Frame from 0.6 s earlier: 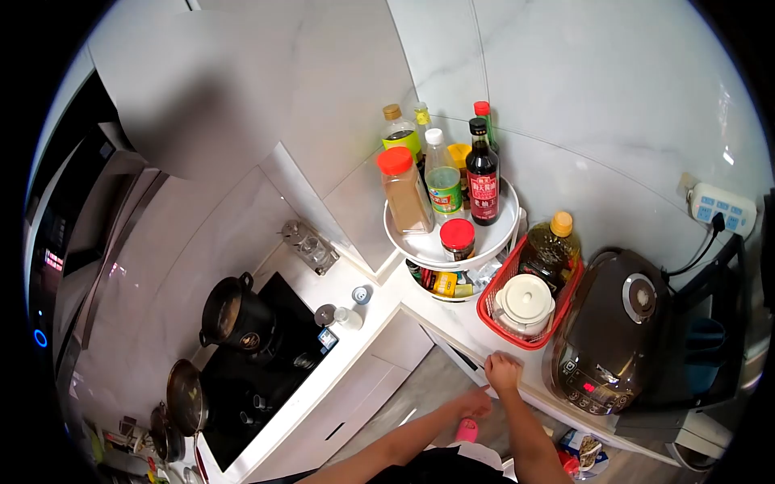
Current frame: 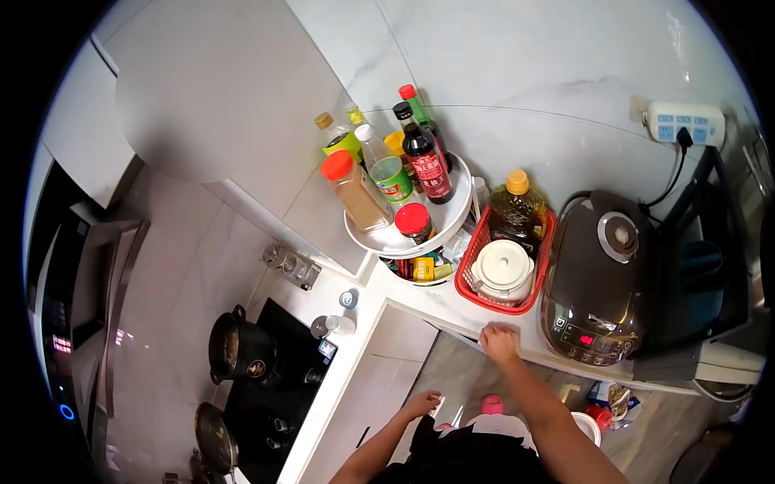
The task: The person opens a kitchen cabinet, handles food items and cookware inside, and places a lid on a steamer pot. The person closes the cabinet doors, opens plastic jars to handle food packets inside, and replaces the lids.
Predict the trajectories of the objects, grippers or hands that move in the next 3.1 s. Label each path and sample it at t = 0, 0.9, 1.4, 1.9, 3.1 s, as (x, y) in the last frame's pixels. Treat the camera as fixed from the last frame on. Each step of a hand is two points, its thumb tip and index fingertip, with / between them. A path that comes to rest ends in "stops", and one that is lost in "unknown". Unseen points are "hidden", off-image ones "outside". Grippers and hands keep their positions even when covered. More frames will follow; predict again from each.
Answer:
dark soy sauce bottle with red label: (426, 161) (426, 161) (429, 159) (450, 151) (395, 182)
left hand: (440, 401)/(441, 395) (386, 462)/(385, 459) (376, 440)/(378, 436) (403, 456)/(405, 457) (394, 436)/(394, 433)
right hand: (484, 333)/(489, 336) (463, 334)/(468, 332) (398, 125)/(421, 110) (421, 114)/(430, 115) (380, 391)/(388, 389)

